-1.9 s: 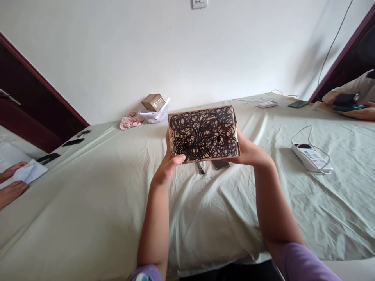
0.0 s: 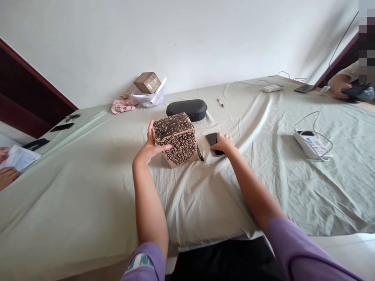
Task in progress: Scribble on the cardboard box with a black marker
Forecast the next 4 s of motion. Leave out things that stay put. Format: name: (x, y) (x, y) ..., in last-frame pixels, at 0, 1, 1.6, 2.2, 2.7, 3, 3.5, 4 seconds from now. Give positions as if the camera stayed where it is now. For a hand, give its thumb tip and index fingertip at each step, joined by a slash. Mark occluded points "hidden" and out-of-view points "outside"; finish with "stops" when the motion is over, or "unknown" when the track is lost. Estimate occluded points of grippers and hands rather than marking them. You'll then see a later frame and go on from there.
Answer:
scribbled cardboard box: (175, 139) (175, 139) (175, 141) (174, 142) (177, 139) (179, 134) (196, 141) (202, 144)
black marker: (200, 154) (200, 154) (199, 155) (203, 143) (210, 151) (222, 147) (238, 120) (231, 124)
left hand: (173, 146)/(153, 118) (171, 145)/(153, 118) (168, 142)/(150, 119) (167, 145)/(151, 120) (173, 149)/(154, 117) (175, 150)/(157, 115) (186, 162)/(170, 114) (193, 166)/(187, 119)
right hand: (210, 147)/(217, 135) (198, 148)/(200, 148) (197, 144)/(200, 144) (201, 135)/(198, 143) (202, 145)/(201, 142) (215, 146)/(208, 140) (220, 114)/(212, 124) (207, 127)/(206, 130)

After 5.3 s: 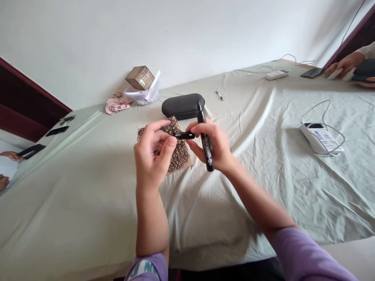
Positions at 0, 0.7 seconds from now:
black marker: (205, 137) (224, 138)
left hand: (175, 137)/(172, 127) (187, 137)/(184, 140)
right hand: (189, 141)/(189, 132) (211, 123)/(200, 139)

